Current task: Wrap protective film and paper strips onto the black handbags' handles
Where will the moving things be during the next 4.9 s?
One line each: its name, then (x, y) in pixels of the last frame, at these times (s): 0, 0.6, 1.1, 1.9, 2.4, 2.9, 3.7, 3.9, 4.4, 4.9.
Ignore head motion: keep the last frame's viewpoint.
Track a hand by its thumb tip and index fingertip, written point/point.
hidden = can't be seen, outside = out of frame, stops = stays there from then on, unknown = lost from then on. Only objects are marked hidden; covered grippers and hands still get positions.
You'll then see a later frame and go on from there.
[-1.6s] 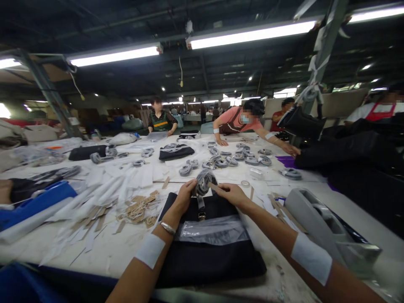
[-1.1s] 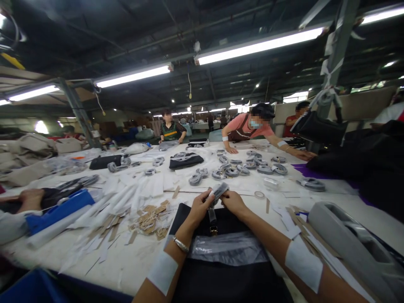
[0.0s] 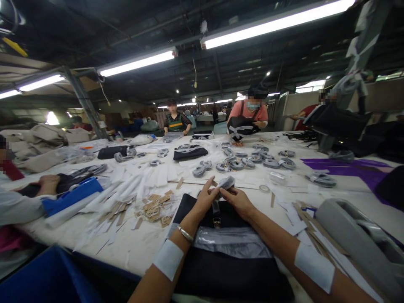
left hand: (221, 188)/(215, 178) (218, 187)/(219, 185) (220, 191)/(221, 185) (215, 190)/(217, 185) (218, 196)/(220, 183) (219, 192)/(219, 182) (223, 194)/(219, 188) stops
right hand: (221, 190)/(219, 187) (220, 192)/(219, 188) (219, 193)/(221, 189) (216, 192)/(218, 191) (219, 190)/(219, 189) (220, 189)/(220, 185) outside outside outside outside

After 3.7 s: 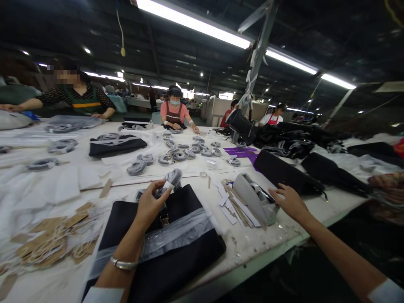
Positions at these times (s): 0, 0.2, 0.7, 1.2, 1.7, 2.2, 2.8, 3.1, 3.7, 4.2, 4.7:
coiled film-wrapped strap: (172, 179) (173, 180) (173, 181) (172, 182) (177, 181) (178, 181) (177, 182) (175, 182) (180, 182) (154, 176) (157, 176)
piece of clear tape: hidden (270, 198) (281, 206) (279, 219) (184, 192) (171, 190) (172, 191) (171, 191) (172, 190) hidden hidden
left hand: (171, 190)/(166, 183) (171, 191)/(166, 184) (171, 192)/(166, 184) (172, 191)/(166, 184) (171, 192)/(166, 182) (169, 194)/(164, 180) (169, 193)/(167, 185) (169, 193)/(168, 186) (171, 193)/(171, 185) (126, 186)/(124, 179) (131, 174)/(132, 169)
right hand: (269, 190)/(269, 193) (271, 191)/(267, 198) (290, 202)/(285, 204) (279, 218)/(278, 222) (187, 192)/(187, 196) (171, 191)/(174, 199) (172, 194)/(172, 194) (175, 192)/(170, 192) (174, 191)/(172, 189) (159, 164)/(158, 163) (151, 175)/(149, 176)

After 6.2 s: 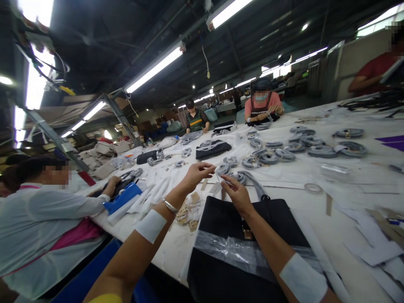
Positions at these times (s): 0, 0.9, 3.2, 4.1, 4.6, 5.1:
brown hang tag with string: (221, 182) (234, 196) (235, 195) (233, 196) (234, 192) (227, 179)
left hand: (216, 168)/(215, 169) (233, 185)/(231, 186) unknown
right hand: (222, 182)/(221, 177) (230, 177)/(229, 178) (233, 184)/(230, 187) (226, 188)/(227, 190) (228, 180)/(225, 179) (225, 183)/(223, 177)

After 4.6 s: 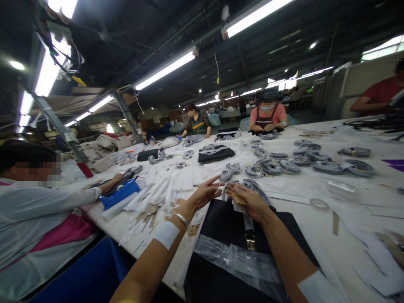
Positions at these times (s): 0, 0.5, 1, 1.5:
brown hang tag with string: (239, 199) (233, 186) (230, 195) hidden
left hand: (220, 188)/(220, 177) (222, 190)/(222, 177) (224, 191)/(226, 180) (200, 216)/(200, 209)

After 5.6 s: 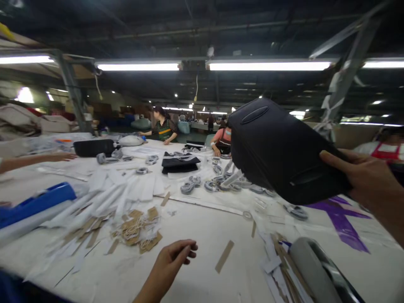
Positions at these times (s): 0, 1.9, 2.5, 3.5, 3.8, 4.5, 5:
plain black handbag: (284, 151) (207, 254) (190, 243) (187, 238) (183, 235) (187, 235) (187, 235)
left hand: (190, 245)/(195, 244) (175, 276)/(158, 251) (175, 290)/(165, 258) (179, 277)/(176, 259) (175, 282)/(175, 263) (172, 267)/(167, 263) (164, 269)/(158, 269)
right hand: (325, 152)/(324, 149) (229, 239)/(225, 230) (157, 243)/(167, 249) (171, 229)/(164, 246) (162, 241)/(157, 260) (156, 243)/(157, 250) (149, 255)/(152, 264)

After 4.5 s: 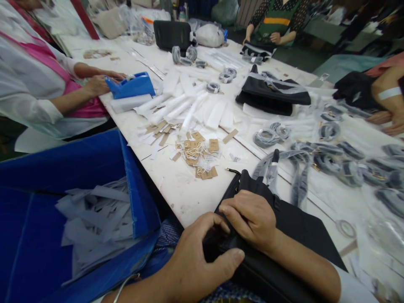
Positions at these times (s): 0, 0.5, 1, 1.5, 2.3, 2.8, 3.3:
plain black handbag: (278, 240) (275, 237) (270, 236) (269, 233) (285, 282) (259, 263) (270, 279)
left hand: (235, 251)/(228, 236) (224, 243)/(216, 233) (224, 255)/(221, 244) (226, 234)/(220, 206) (224, 216)/(218, 208) (229, 212)/(217, 208) (251, 266)/(267, 247)
right hand: (222, 207)/(220, 213) (209, 211)/(209, 216) (213, 196)/(210, 207) (210, 191)/(205, 194) outside (328, 300)/(323, 286) outside/(335, 282)

